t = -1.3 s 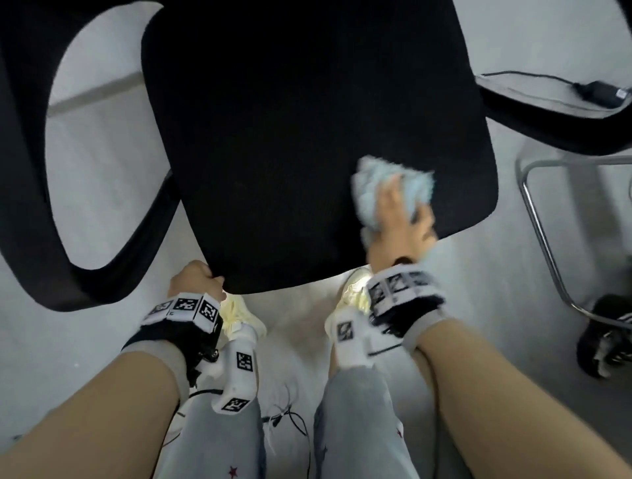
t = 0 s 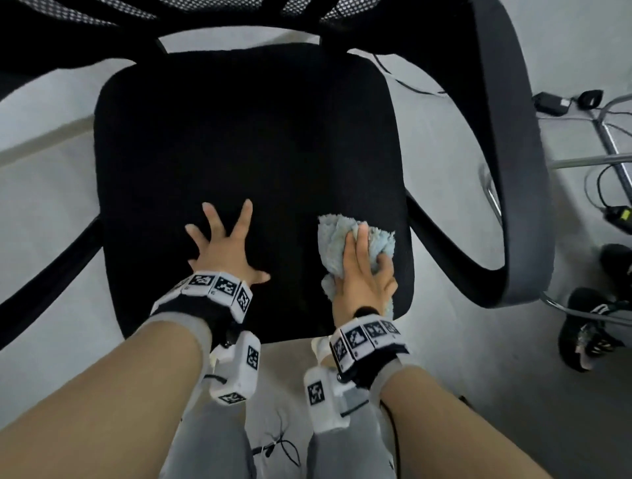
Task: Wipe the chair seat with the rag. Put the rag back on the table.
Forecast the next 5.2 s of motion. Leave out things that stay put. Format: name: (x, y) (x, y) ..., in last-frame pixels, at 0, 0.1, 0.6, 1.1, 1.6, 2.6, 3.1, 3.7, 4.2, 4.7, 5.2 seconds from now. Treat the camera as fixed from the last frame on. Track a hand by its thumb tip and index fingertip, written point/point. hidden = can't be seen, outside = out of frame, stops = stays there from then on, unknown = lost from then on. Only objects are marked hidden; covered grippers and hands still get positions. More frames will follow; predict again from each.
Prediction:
light blue knitted rag: (355, 255) (354, 217) (354, 175) (351, 171) (347, 153) (218, 232) (230, 255) (173, 347) hidden hidden hidden
left hand: (268, 272)/(246, 197) (266, 276)/(250, 202) (264, 275)/(252, 204) (262, 276)/(249, 205) (260, 277)/(248, 207) (159, 310)/(152, 244) (173, 305)/(159, 262) (140, 358)/(143, 305) unknown
right hand: (339, 271)/(357, 226) (334, 235)/(354, 190) (337, 196)/(351, 150) (336, 191)/(346, 148) (336, 173)/(348, 128) (232, 254)/(194, 216) (222, 267)/(222, 227) (187, 361)/(210, 307) outside unknown

